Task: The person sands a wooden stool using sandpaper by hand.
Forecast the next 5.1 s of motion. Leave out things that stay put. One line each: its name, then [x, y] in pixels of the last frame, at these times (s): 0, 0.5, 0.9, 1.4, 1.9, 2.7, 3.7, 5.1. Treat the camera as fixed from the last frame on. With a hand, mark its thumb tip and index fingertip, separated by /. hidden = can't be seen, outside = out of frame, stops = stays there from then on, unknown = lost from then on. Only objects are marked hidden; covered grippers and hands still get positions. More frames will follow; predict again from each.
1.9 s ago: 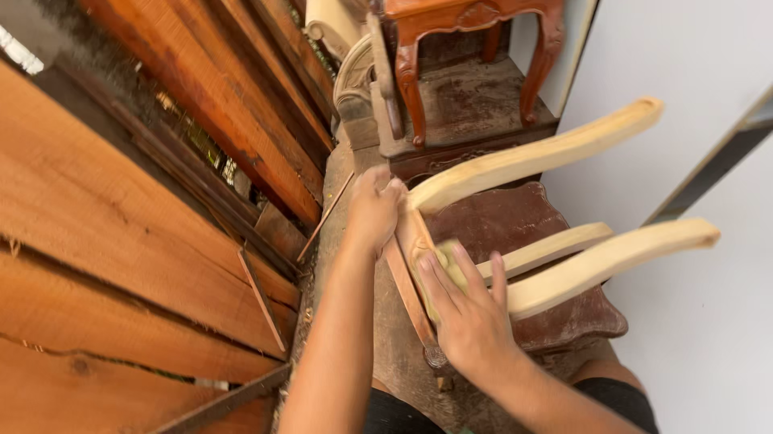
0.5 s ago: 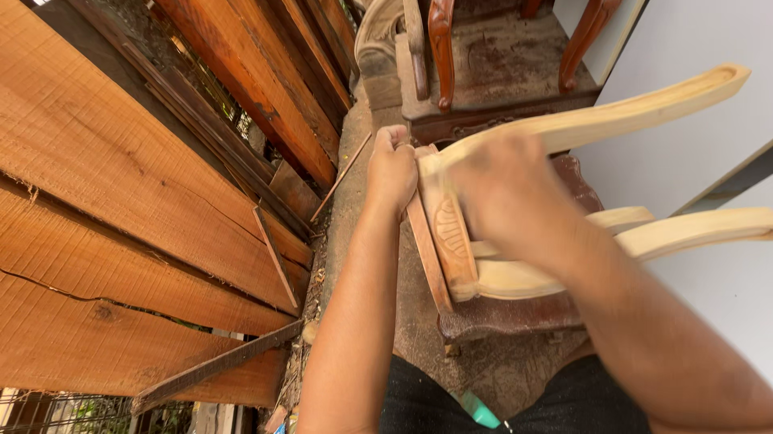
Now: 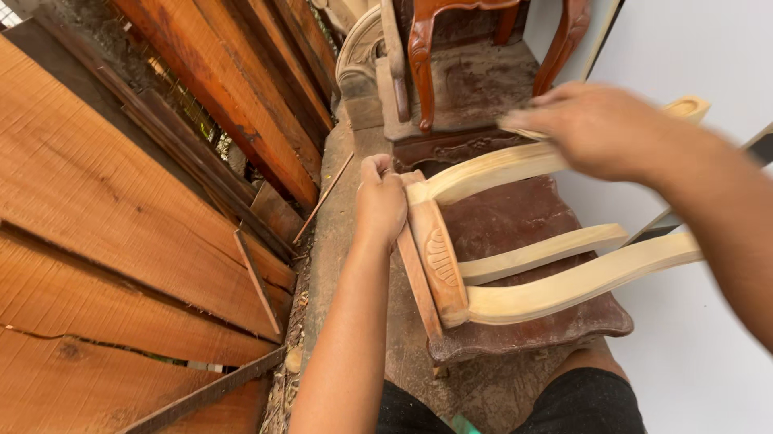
unfinished pale wooden stool: [493, 263] [505, 261] [505, 262] [511, 268] [504, 267] [510, 260] [505, 258] [509, 253]
folded sandpaper: [522, 128] [628, 126] [463, 180] [456, 190] [468, 191] [560, 169] [519, 174] [509, 172]
left hand: [391, 175]/[386, 159] [397, 178]/[391, 159] [408, 180]/[411, 159] [417, 189]/[439, 181] [414, 185]/[434, 174] [409, 195]/[427, 183] [404, 195]/[422, 182] [409, 188]/[424, 179]
right hand: [535, 134]/[492, 129] [641, 152]/[602, 131] [487, 208]/[457, 198] [484, 216]/[454, 202] [509, 197]/[486, 174] [556, 182]/[548, 175] [502, 193]/[500, 185] [511, 190]/[511, 188]

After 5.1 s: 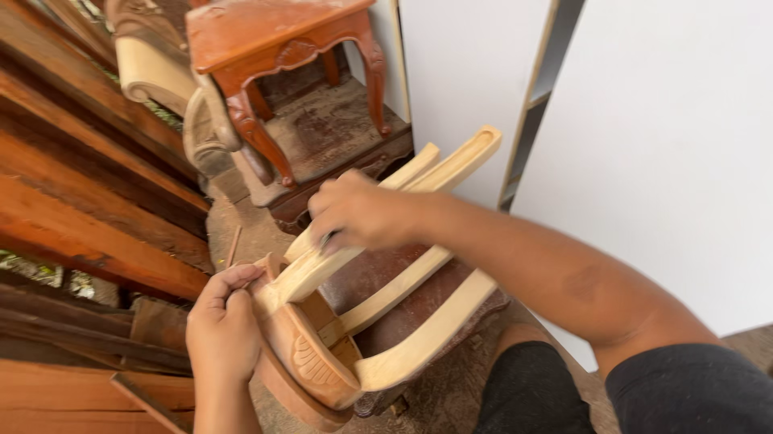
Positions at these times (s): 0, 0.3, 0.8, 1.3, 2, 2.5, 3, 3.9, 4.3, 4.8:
unfinished pale wooden stool: [368, 307] [374, 302] [375, 310] [370, 311] [368, 335] [367, 303] [370, 300] [394, 310] [356, 323] [422, 281]
folded sandpaper: [326, 239] [491, 126] [431, 173] [435, 180] [256, 286] [420, 161] [396, 172] [253, 314] [309, 320] [275, 339]
left hand: [236, 291]/[254, 272] [237, 293]/[254, 273] [238, 293]/[253, 272] [237, 292]/[252, 272] [235, 297]/[242, 268] [233, 288]/[231, 261] [235, 285]/[234, 251] [234, 268]/[222, 243] [230, 262]/[226, 237] [231, 261]/[227, 238]
right hand: [334, 256]/[334, 253] [484, 142]/[481, 138] [427, 187]/[414, 155] [434, 207]/[443, 184] [292, 326]/[271, 295] [452, 178]/[429, 165] [415, 196]/[401, 180] [253, 354]/[231, 328] [321, 333]/[327, 262] [270, 335]/[256, 300]

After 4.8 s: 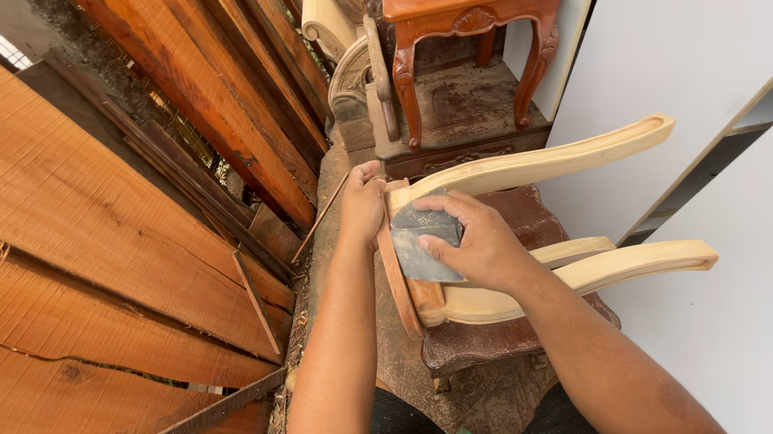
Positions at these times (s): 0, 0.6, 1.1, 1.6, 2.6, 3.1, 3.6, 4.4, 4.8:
unfinished pale wooden stool: [537, 256] [515, 264] [530, 257] [533, 253] [470, 264] [480, 263] [468, 265] [517, 254] [466, 286]
folded sandpaper: [425, 241] [414, 257] [400, 222] [396, 209] [402, 172] [406, 153] [418, 165] [422, 199] [427, 172]
left hand: [379, 182]/[379, 164] [382, 183]/[381, 161] [383, 185]/[389, 167] [381, 182]/[386, 165] [378, 181]/[370, 161] [375, 178]/[367, 160] [370, 180]/[363, 159] [371, 174]/[360, 148] [371, 178]/[368, 152]
right hand: [424, 236]/[420, 205] [405, 267]/[414, 212] [403, 246]/[392, 213] [408, 236]/[395, 207] [412, 202]/[418, 194] [417, 181]/[406, 175] [427, 211]/[398, 181] [401, 233]/[385, 205] [412, 232]/[385, 187]

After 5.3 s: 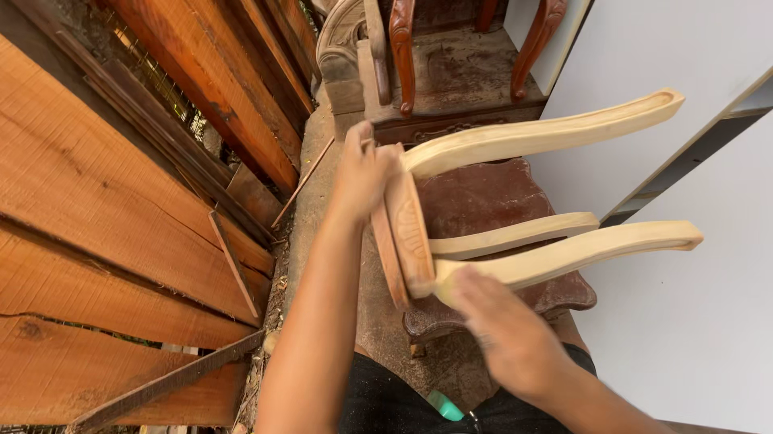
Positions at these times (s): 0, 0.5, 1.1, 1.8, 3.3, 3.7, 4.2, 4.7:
unfinished pale wooden stool: [483, 241] [506, 265] [450, 239] [436, 235] [516, 227] [516, 227] [516, 227] [489, 230]
folded sandpaper: [449, 289] [598, 327] [493, 166] [464, 116] [527, 326] [540, 327] [558, 351] [461, 208]
left hand: [388, 162]/[366, 126] [427, 253]/[387, 180] [415, 160]/[397, 129] [405, 144]/[381, 116] [498, 307]/[492, 307] [517, 327]/[494, 318] [541, 371]/[533, 320] [414, 138]/[417, 121]
right hand: [478, 322]/[462, 290] [630, 323]/[597, 289] [501, 220]/[486, 176] [443, 162]/[428, 129] [579, 307]/[536, 302] [602, 305]/[542, 294] [574, 341]/[524, 337] [434, 247]/[442, 207]

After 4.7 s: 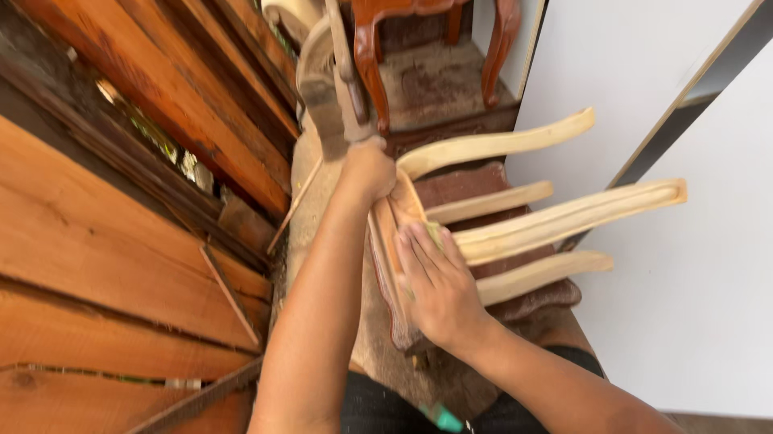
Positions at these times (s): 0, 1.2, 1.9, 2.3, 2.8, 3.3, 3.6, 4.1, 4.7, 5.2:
unfinished pale wooden stool: [477, 244] [505, 230] [478, 236] [447, 238] [480, 226] [464, 233] [465, 241] [459, 230] [459, 236] [462, 225]
folded sandpaper: [429, 235] [427, 217] [413, 221] [448, 204] [440, 242] [415, 275] [413, 295] [415, 251] [418, 265] [410, 248]
left hand: [385, 166]/[387, 148] [369, 162]/[368, 133] [363, 157]/[365, 135] [357, 163]/[363, 140] [360, 158]/[363, 136] [355, 160]/[360, 140] [357, 159]/[363, 142] [360, 158]/[364, 141] [355, 153]/[358, 132] [357, 157]/[353, 138]
right hand: [407, 278]/[409, 237] [428, 248]/[414, 207] [388, 258]/[388, 216] [457, 225]/[476, 183] [444, 264]/[478, 239] [408, 314]/[388, 279] [416, 315]/[418, 284] [379, 320]/[394, 260] [362, 340]/[397, 252] [359, 333]/[389, 250]

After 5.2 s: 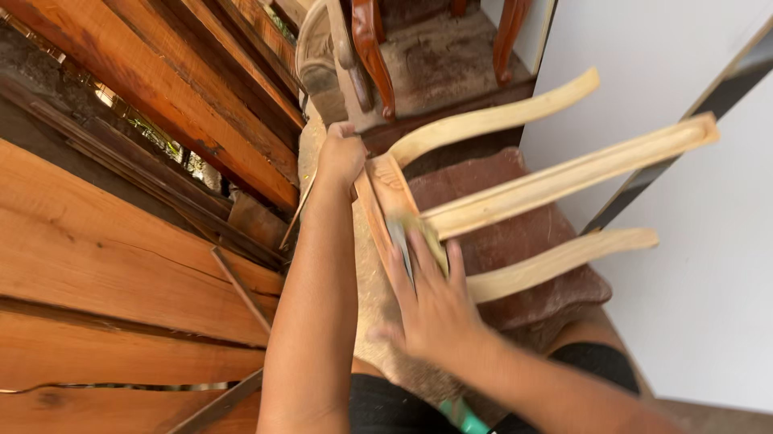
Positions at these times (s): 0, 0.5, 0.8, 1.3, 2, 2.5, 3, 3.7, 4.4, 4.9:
unfinished pale wooden stool: [471, 212] [474, 210] [476, 212] [476, 210] [476, 215] [481, 209] [476, 213] [478, 224] [510, 236] [510, 236]
folded sandpaper: [417, 245] [415, 232] [419, 235] [417, 230] [405, 214] [401, 204] [411, 220] [510, 317] [521, 362] [528, 372]
left hand: [358, 148]/[354, 128] [363, 142]/[334, 122] [357, 147]/[333, 120] [357, 146]/[337, 120] [355, 152]/[334, 119] [356, 149]/[337, 116] [359, 144]/[347, 111] [354, 132]/[346, 114] [485, 383]/[464, 325] [504, 369]/[513, 343]
right hand: [368, 336]/[395, 249] [371, 320]/[400, 237] [382, 323]/[402, 241] [375, 327]/[397, 230] [362, 294]/[389, 214] [360, 285]/[385, 204] [378, 306]/[402, 225] [515, 332]/[504, 301] [539, 359]/[522, 300] [539, 378]/[538, 297]

